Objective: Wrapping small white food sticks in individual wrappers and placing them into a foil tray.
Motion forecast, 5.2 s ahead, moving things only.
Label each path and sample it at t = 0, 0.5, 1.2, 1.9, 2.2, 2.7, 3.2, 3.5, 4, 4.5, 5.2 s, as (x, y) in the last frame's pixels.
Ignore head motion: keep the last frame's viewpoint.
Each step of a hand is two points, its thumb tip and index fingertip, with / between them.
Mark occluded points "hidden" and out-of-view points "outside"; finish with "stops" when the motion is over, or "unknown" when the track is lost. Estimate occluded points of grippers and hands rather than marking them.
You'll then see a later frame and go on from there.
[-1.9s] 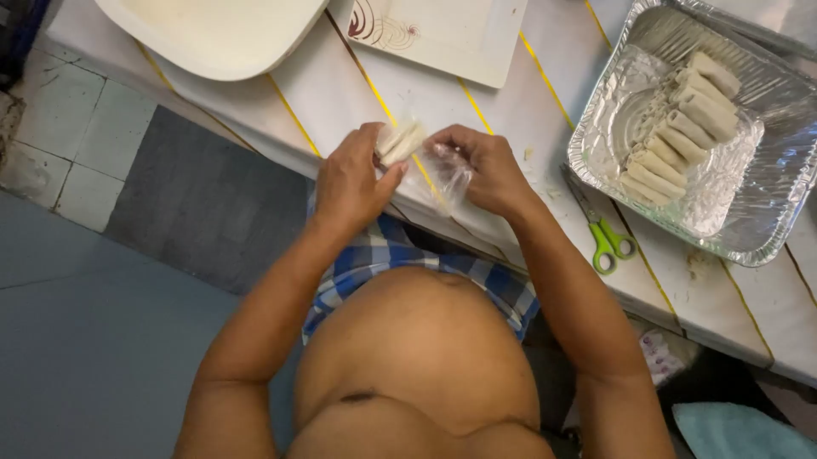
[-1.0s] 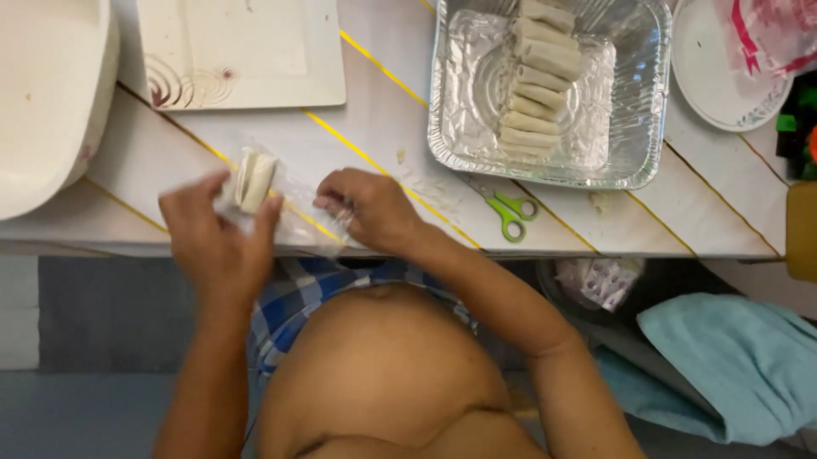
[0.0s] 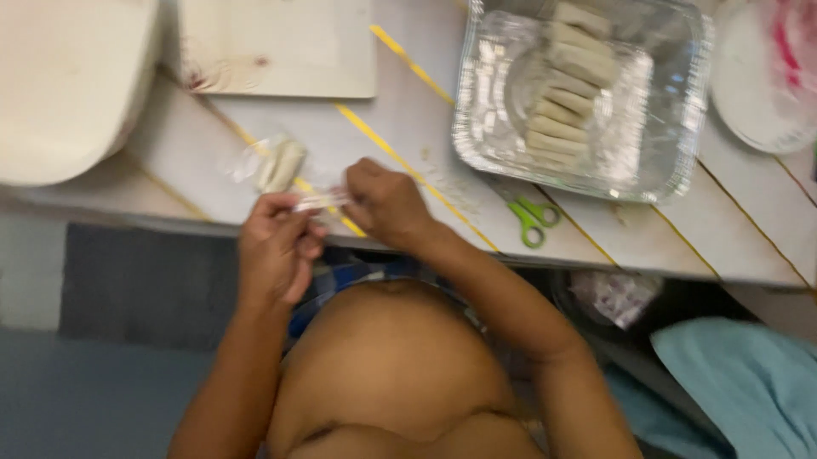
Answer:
white rolled food stick: (568, 101) (568, 101) (568, 101) (568, 101) (568, 101) (568, 102) (570, 106) (569, 109) (574, 115) (569, 118) (565, 117)
left hand: (309, 209)/(294, 205) (307, 198)/(303, 197) (308, 201)/(295, 186) (325, 204)/(301, 185) (325, 198)/(304, 184) (325, 197)/(306, 181) (325, 199)/(306, 184) (326, 197)/(309, 186) (329, 199)/(308, 185) (327, 200)/(307, 189) (337, 215)/(315, 202)
right hand: (335, 202)/(357, 195) (333, 199)/(332, 184) (363, 214)/(366, 180) (639, 115)/(651, 104) (601, 119)/(620, 101) (581, 114)/(609, 97) (585, 124)/(598, 108) (586, 127)/(595, 107) (580, 132)/(590, 113) (587, 134)/(602, 104) (578, 131)/(590, 114)

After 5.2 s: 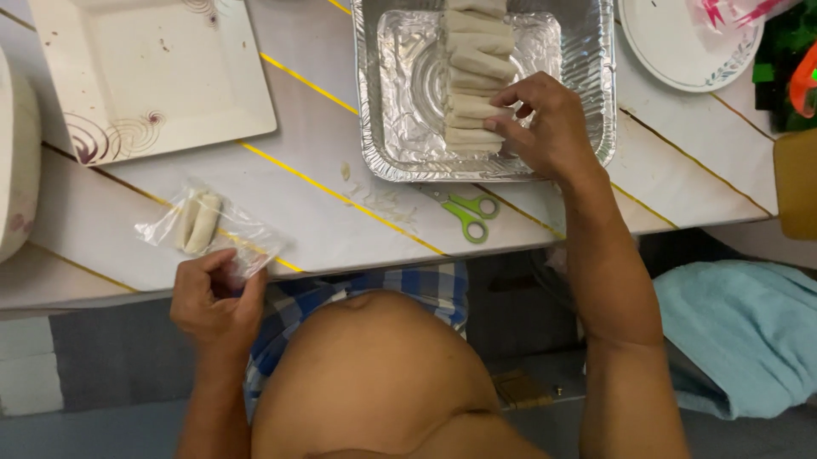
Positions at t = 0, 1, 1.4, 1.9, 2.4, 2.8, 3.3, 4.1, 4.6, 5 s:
clear plastic wrapper with food sticks: (213, 229) (207, 235) (206, 244) (200, 245) (203, 247) (199, 251) (201, 254) (208, 257) (218, 260) (221, 257)
white rolled food stick: (480, 108) (369, 238) (290, 263) (264, 258) (260, 262) (259, 266) (249, 257) (238, 264) (254, 267) (259, 265)
left hand: (258, 259)/(230, 252) (248, 258)/(238, 262) (252, 266)/(238, 272) (241, 276)/(228, 275) (248, 289)/(243, 293) (251, 294)/(242, 299) (255, 304)/(251, 304) (269, 306)/(269, 309) stops
right hand: (489, 123)/(496, 104) (387, 243)/(378, 230) (305, 273)/(298, 251) (277, 262)/(285, 244) (275, 265)/(286, 259) (272, 293)/(279, 267) (269, 274)/(276, 262) (275, 281)/(275, 262) (280, 278)/(309, 276) (292, 291)/(291, 272)

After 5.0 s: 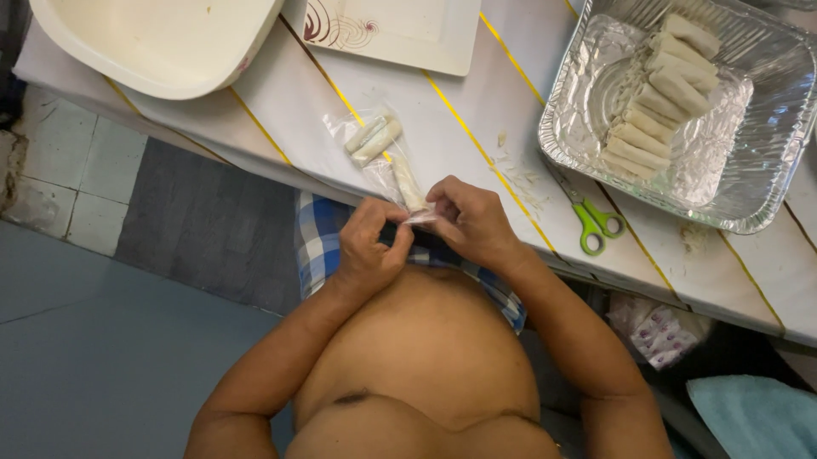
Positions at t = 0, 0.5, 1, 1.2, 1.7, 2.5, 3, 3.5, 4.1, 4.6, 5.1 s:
clear plastic wrapper with food sticks: (387, 161) (387, 162) (388, 162) (389, 163) (388, 164) (387, 168) (392, 169) (391, 171) (399, 166) (409, 161) (405, 175)
white rolled food stick: (407, 184) (396, 172) (394, 172) (394, 168) (393, 169) (388, 160) (392, 154) (391, 157) (395, 157) (401, 152) (400, 168)
left hand: (405, 221)/(406, 221) (411, 229)/(412, 229) (417, 232)/(419, 236) (419, 232)/(419, 234) (399, 212)/(392, 211) (412, 222)/(409, 225) (423, 226)/(417, 228) (412, 219)/(411, 221) (410, 230)/(405, 228) (372, 147)/(346, 101) (390, 178)/(390, 161)
right hand: (423, 218)/(432, 201) (410, 207)/(429, 195) (409, 203)/(427, 187) (408, 200)/(425, 177) (406, 198)/(419, 171) (397, 192)/(422, 171) (393, 180)/(413, 161) (398, 172)/(409, 166) (411, 174)/(423, 159) (410, 148)/(423, 142) (408, 164)/(420, 142)

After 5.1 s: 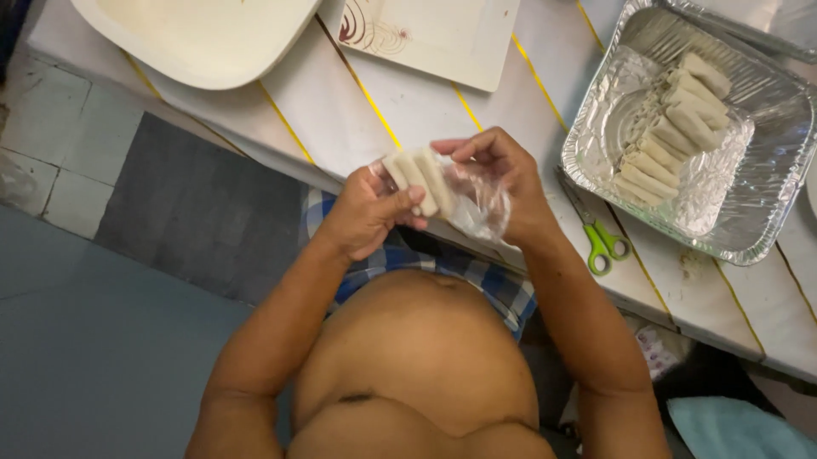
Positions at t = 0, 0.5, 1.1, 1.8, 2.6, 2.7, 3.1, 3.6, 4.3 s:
clear plastic wrapper with food sticks: (440, 189) (438, 178) (418, 160) (441, 172) (446, 176) (446, 177) (427, 170) (434, 179) (446, 176)
white rolled food stick: (435, 181) (437, 167) (414, 148) (431, 176) (421, 172) (421, 172) (420, 162) (428, 166) (438, 155)
left hand: (423, 190)/(422, 172) (430, 184)/(428, 153) (413, 173)/(406, 128) (414, 169)/(439, 162) (433, 222)/(431, 165) (431, 224)/(428, 168) (394, 193)/(361, 152) (428, 201)/(391, 139) (451, 187)/(438, 123)
right hand: (449, 179)/(460, 158) (447, 184)/(448, 171) (439, 170)/(431, 157) (457, 134)/(445, 121) (473, 157)/(467, 148) (469, 161)/(464, 150) (454, 169)/(445, 160) (468, 192)/(468, 182) (494, 198)/(495, 177)

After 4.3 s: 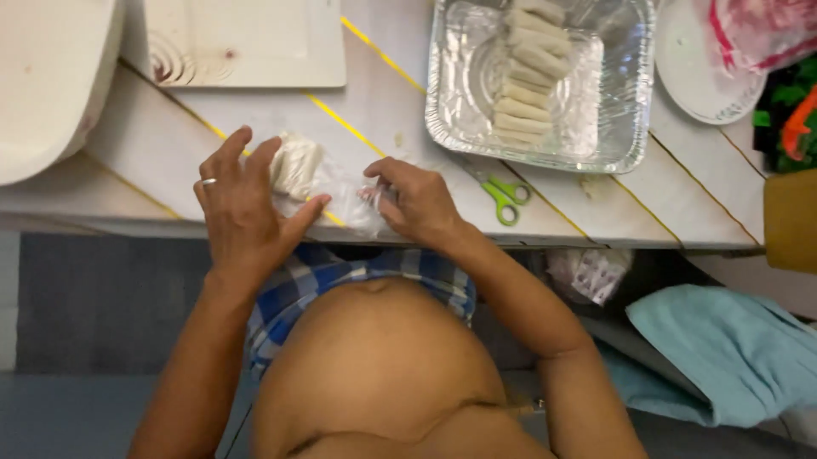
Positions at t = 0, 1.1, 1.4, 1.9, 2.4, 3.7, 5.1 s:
clear plastic wrapper with food sticks: (325, 187) (302, 174) stops
white rolled food stick: (308, 171) (284, 160) stops
left hand: (323, 201)/(275, 144) (292, 165)/(238, 130) (291, 167)/(238, 133) (298, 165)/(248, 132) (299, 163)/(252, 134) (300, 164)/(257, 135) (300, 166)/(260, 139)
right hand: (376, 194)/(367, 174) (553, 142)/(566, 136) (596, 108)/(618, 95) (562, 80)/(584, 58) (562, 57)/(574, 47) (574, 116)/(573, 94) (579, 110)/(586, 84)

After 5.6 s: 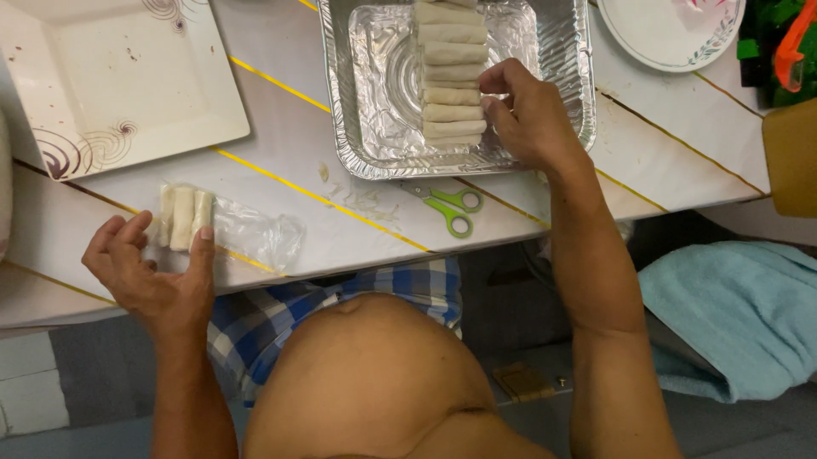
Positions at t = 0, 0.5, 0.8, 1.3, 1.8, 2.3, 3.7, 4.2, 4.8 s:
white rolled food stick: (454, 129) (454, 129) (454, 129) (454, 129) (455, 132) (453, 134) (293, 242) (234, 262) (160, 250)
left hand: (202, 231)/(147, 216) (204, 231)/(148, 215) (203, 229)/(149, 217) (205, 231)/(151, 218) (203, 231)/(150, 216) (203, 232)/(150, 217) (143, 255)/(139, 231) (213, 269)/(221, 252) (160, 248)/(147, 244)
right hand: (489, 102)/(484, 87) (486, 108)/(484, 88) (491, 113)/(489, 95) (470, 133)/(478, 98) (464, 146)/(469, 119) (460, 150)/(470, 131) (298, 249)/(293, 234) (238, 268)/(238, 256) (237, 292)/(230, 261)

